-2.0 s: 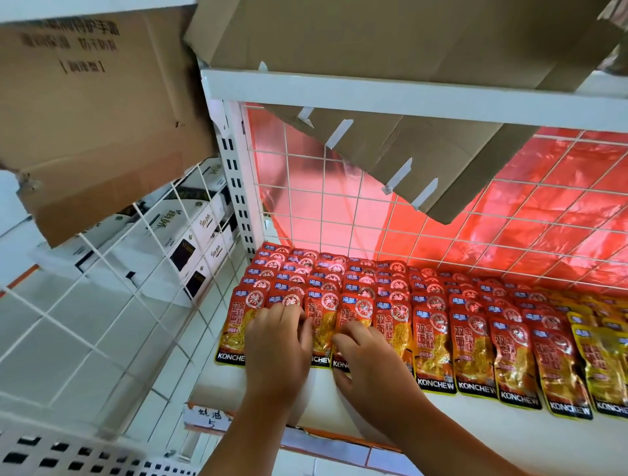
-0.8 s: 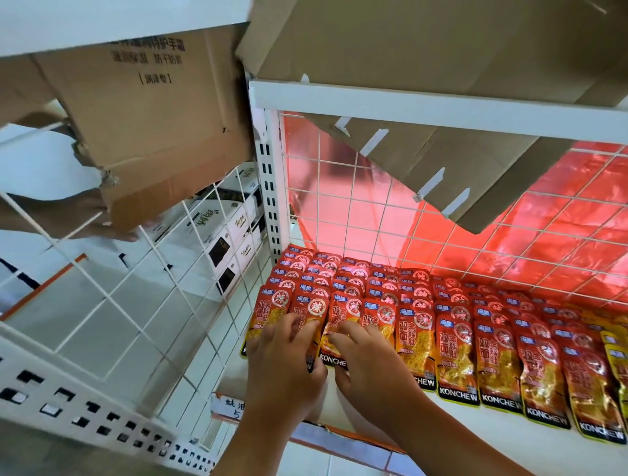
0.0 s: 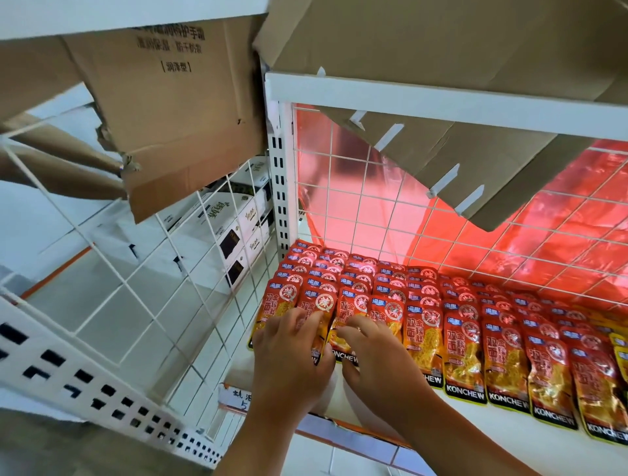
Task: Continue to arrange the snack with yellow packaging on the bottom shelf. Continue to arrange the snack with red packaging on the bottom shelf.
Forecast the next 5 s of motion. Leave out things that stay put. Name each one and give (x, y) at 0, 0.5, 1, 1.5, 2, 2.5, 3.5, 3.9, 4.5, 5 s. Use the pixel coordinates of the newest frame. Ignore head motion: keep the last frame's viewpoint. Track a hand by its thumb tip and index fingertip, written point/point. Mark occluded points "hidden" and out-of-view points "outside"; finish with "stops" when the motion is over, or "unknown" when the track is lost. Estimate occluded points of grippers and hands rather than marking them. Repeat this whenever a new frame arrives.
left hand: (327, 345)/(315, 318) (343, 345)/(330, 309) outside unknown
right hand: (345, 353)/(334, 326) (365, 355)/(370, 325) outside unknown

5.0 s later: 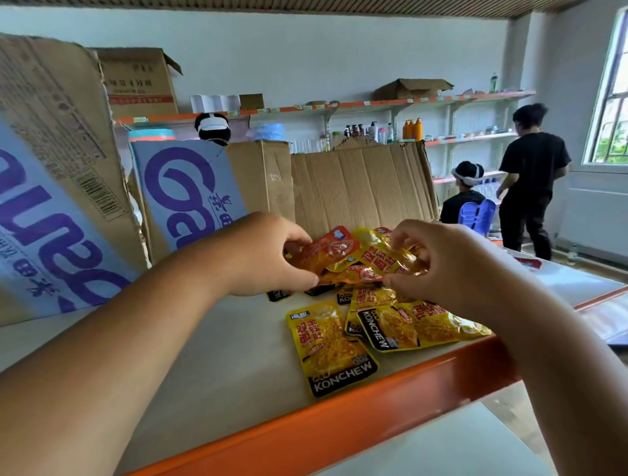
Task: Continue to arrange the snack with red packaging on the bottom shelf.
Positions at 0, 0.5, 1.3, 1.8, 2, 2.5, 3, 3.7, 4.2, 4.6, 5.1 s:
red snack packet: (316, 255) (309, 235) hidden hidden hidden outside outside outside outside outside outside
yellow snack packet: (378, 255) (370, 232) hidden hidden hidden outside outside outside outside outside outside
left hand: (319, 278)/(320, 248) (299, 264)/(303, 227) unknown
right hand: (381, 280)/(394, 253) (375, 256)/(392, 239) unknown

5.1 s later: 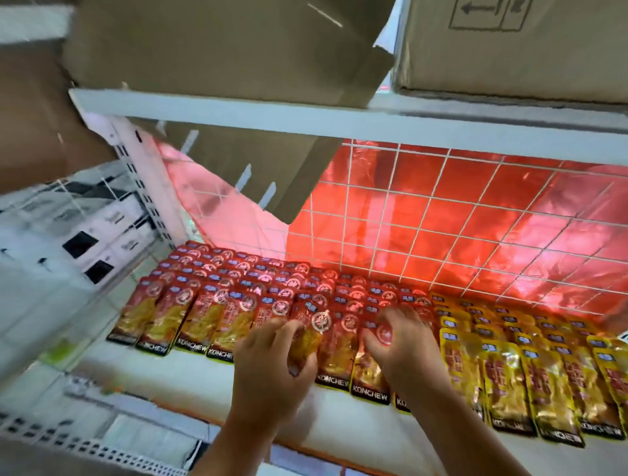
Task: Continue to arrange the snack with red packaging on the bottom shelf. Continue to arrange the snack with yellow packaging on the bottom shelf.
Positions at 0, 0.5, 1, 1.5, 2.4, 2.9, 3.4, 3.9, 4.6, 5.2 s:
red snack packet: (307, 331) (201, 314) (202, 318) (199, 319) hidden hidden hidden hidden hidden hidden
left hand: (310, 356)/(297, 329) (204, 337)/(190, 317) (210, 345)/(189, 324) (211, 338)/(192, 317) outside unknown
right hand: (362, 328)/(374, 318) (270, 311)/(282, 302) (273, 307)/(284, 299) (290, 316)/(300, 303) outside unknown

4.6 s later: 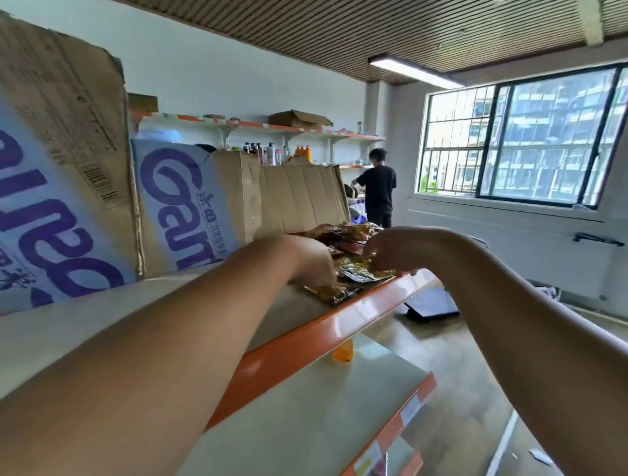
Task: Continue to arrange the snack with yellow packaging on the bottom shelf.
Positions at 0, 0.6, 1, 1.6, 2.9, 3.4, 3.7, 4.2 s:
yellow snack packet: (332, 291) (255, 294) (222, 298) (233, 272) hidden hidden hidden hidden
yellow snack packet: (361, 272) (329, 282) (297, 272) (294, 243) hidden hidden hidden hidden
left hand: (334, 280)/(332, 279) (277, 294)/(254, 289) (248, 298)/(222, 287) (243, 279)/(230, 264) unknown
right hand: (370, 266)/(362, 260) (308, 300)/(295, 298) (279, 287)/(285, 280) (266, 257)/(274, 248) unknown

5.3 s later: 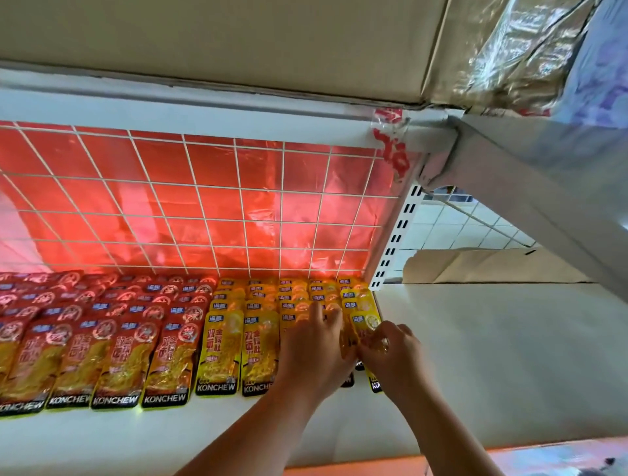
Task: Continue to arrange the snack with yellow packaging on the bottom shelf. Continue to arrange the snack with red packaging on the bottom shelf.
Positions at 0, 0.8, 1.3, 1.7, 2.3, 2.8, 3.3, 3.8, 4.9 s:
yellow snack packet: (343, 339) (334, 341) (333, 346) stops
left hand: (361, 340)/(335, 305) (339, 367)/(330, 338) (338, 367)/(330, 337) (322, 309)/(318, 276) (464, 103)/outside unknown
right hand: (359, 345)/(370, 340) (349, 341)/(368, 330) (349, 334)/(371, 328) (327, 275)/(340, 268) (469, 17)/outside unknown

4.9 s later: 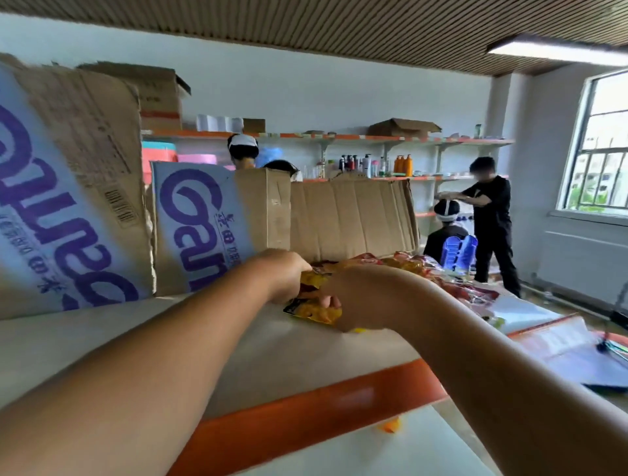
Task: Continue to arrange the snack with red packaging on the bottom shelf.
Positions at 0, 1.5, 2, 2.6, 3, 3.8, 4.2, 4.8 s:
yellow snack packet: (312, 281) (244, 333) (252, 334) (118, 307) outside hidden hidden outside
yellow snack packet: (319, 312) (320, 338) (319, 326) (208, 289) outside hidden outside outside
left hand: (289, 282)/(314, 273) (265, 342)/(246, 317) (268, 347)/(263, 308) (120, 350)/(122, 293) unknown
right hand: (338, 324)/(320, 306) (331, 317)/(301, 330) (316, 337)/(311, 318) (212, 321)/(205, 285) outside unknown

